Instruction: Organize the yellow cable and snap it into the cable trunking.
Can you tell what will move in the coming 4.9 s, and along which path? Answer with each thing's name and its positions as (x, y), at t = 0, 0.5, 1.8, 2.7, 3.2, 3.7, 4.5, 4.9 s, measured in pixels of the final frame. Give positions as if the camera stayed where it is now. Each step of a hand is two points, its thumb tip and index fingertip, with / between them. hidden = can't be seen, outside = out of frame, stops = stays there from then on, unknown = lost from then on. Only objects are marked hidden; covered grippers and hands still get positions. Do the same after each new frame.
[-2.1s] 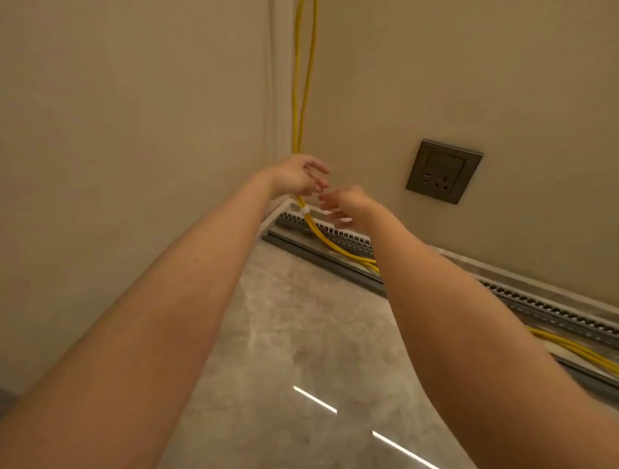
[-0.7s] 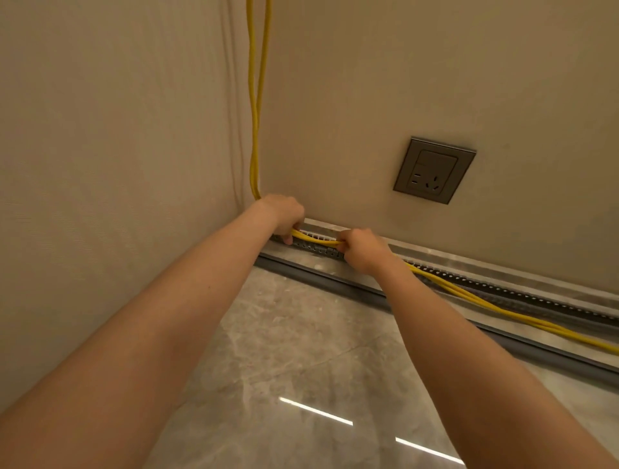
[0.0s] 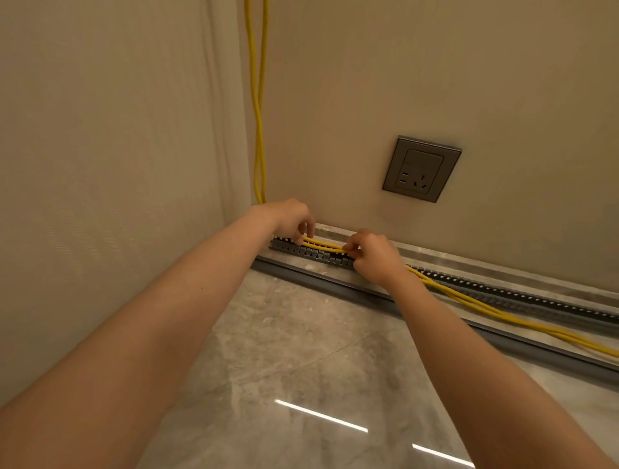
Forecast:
yellow cable: (334, 249) (409, 274) (416, 280) (456, 299) (458, 292) (467, 287) (497, 295) (512, 299)
gray slotted cable trunking: (493, 295) (493, 295) (513, 301) (537, 304) (532, 306) (543, 306) (559, 311) (563, 311)
left hand: (301, 241)/(311, 234) (298, 243)/(305, 239) (292, 244)/(317, 243) (345, 258)/(336, 246) (349, 263)/(361, 246) (351, 268)/(348, 257) (376, 277)/(377, 261) (413, 290)/(405, 275)
right hand: (355, 253)/(344, 250) (352, 259)/(342, 246) (352, 256)/(338, 248) (384, 268)/(376, 258) (387, 269)/(380, 260) (396, 275)/(382, 261) (434, 295)/(425, 280) (452, 302)/(432, 273)

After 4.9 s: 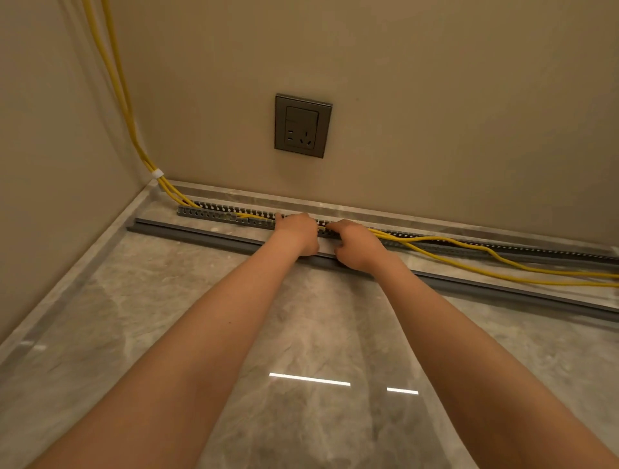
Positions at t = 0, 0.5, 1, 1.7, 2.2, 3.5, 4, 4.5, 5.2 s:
yellow cable: (389, 237) (400, 236) (415, 237) (432, 240) (460, 246) (427, 242) (387, 238) (457, 248) (471, 248)
gray slotted cable trunking: (440, 246) (439, 242) (439, 242) (440, 246) (439, 246) (426, 246) (409, 242) (445, 248) (453, 250)
left hand: (309, 239)/(306, 228) (308, 238)/(309, 225) (343, 245)/(342, 233) (368, 253)/(372, 230) (371, 249)/(373, 233) (411, 258)/(406, 239) (431, 256)/(423, 242) (438, 259)/(426, 250) (457, 264)/(443, 245)
right hand: (341, 246)/(328, 224) (355, 247)/(349, 233) (376, 241)/(365, 227) (387, 254)/(386, 249) (422, 251)/(410, 238) (446, 256)/(440, 245) (446, 260)/(439, 259) (512, 260)/(493, 237) (510, 255)/(491, 246)

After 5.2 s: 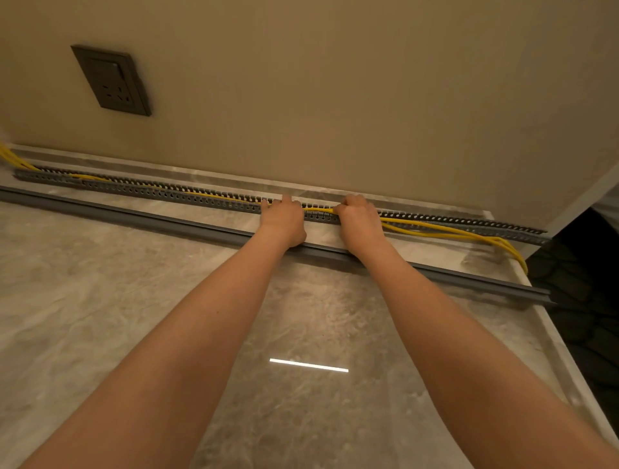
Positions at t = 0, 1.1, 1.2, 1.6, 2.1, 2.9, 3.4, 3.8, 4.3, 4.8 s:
yellow cable: (314, 210) (278, 207) (281, 208) (285, 207) (286, 207) (289, 207) (290, 209) (298, 209) (303, 211) (309, 210)
gray slotted cable trunking: (295, 212) (291, 211) (290, 212) (284, 208) (277, 207) (273, 206) (275, 210) (283, 210) (292, 212) (299, 210)
left hand: (294, 226)/(291, 208) (324, 228)/(320, 220) (325, 223)/(322, 218) (355, 225)/(351, 219) (359, 224)/(353, 219) (391, 228)/(386, 224) (398, 227)/(390, 216) (402, 224)/(392, 219) (440, 225)/(438, 220) (443, 214)/(443, 215)
right hand: (350, 216)/(339, 208) (378, 211)/(368, 207) (373, 220)/(367, 214) (382, 226)/(366, 212) (400, 227)/(391, 221) (447, 222)/(432, 212) (453, 219)/(442, 217) (463, 249)/(454, 239) (467, 232)/(451, 217) (515, 225)/(505, 208)

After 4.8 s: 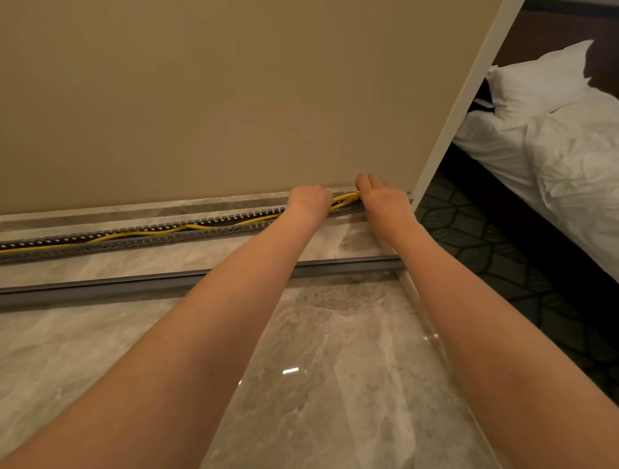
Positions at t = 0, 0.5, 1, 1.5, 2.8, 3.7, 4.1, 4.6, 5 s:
yellow cable: (160, 232) (162, 233) (170, 232) (175, 230) (171, 232) (183, 230) stops
gray slotted cable trunking: (145, 236) (147, 238) (154, 238) (159, 238) (158, 238) (182, 236) stops
left hand: (309, 202)/(314, 201) (307, 203)/(311, 200) (345, 201)/(348, 195) (337, 198)/(343, 198) (353, 199)/(360, 197) (362, 197)/(364, 191) (358, 198)/(362, 195) stops
right hand: (376, 197)/(365, 182) (381, 213)/(372, 209) (374, 207)/(367, 198) (378, 200)/(382, 195) (386, 203)/(394, 186) (410, 199)/(407, 194) (407, 194)/(403, 189) (406, 197)/(404, 195) (406, 191)/(408, 188)

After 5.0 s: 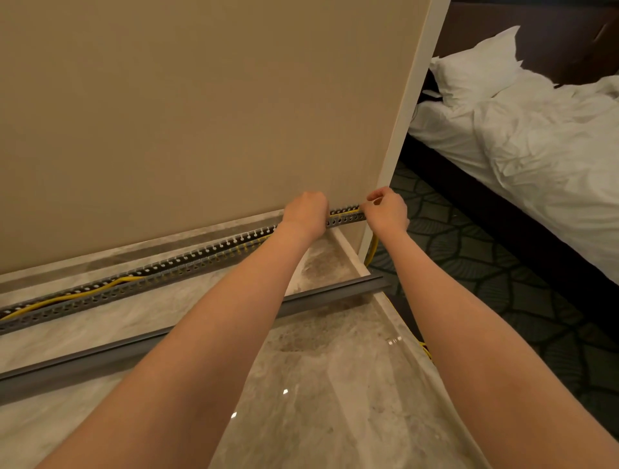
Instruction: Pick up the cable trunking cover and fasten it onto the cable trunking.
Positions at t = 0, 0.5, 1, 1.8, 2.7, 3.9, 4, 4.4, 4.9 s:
yellow cable: (121, 280) (411, 348) stops
gray slotted cable trunking: (126, 283) (125, 272) (125, 272) (125, 272) (309, 224) (100, 287) (100, 286) (97, 290) (130, 283)
long gray trunking cover: (106, 356) (106, 356) (89, 334) (138, 283) (127, 275) (96, 259) (97, 260) (96, 269) (131, 260)
left hand: (313, 217)/(322, 213) (326, 300)/(319, 270) (306, 300)/(315, 272) (308, 236)/(318, 228) (313, 228)/(309, 209) (269, 230)/(285, 204) (270, 229)/(286, 206) (270, 237)/(284, 208) (347, 215)/(346, 195)
right hand: (364, 202)/(367, 198) (347, 243)/(340, 234) (346, 295)/(339, 268) (374, 227)/(375, 210) (356, 227)/(351, 200) (348, 216)/(350, 211) (348, 217)/(348, 212) (347, 215)/(346, 212) (351, 224)/(345, 209)

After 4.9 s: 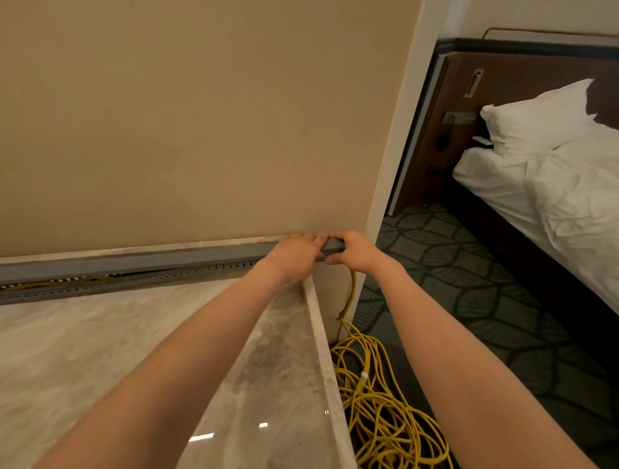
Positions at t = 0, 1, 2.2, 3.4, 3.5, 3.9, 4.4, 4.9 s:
gray slotted cable trunking: (126, 282) (143, 280) (128, 284) (107, 292) (107, 292) (96, 293) stops
long gray trunking cover: (126, 262) (153, 260) (133, 261) (105, 270) (104, 270) (86, 271) (76, 273) (77, 271)
left hand: (319, 251)/(325, 232) (305, 253)/(320, 230) (303, 260)/(313, 225) (270, 279)/(265, 263) (270, 279)/(266, 258) (254, 271)/(241, 264) (263, 268)/(263, 246) (259, 260)/(262, 242)
right hand: (324, 261)/(324, 246) (337, 255)/(335, 246) (315, 237)/(313, 253) (299, 235)/(310, 257) (299, 231)/(306, 251) (301, 232)/(307, 246) (263, 242)/(268, 264) (263, 243)/(262, 260)

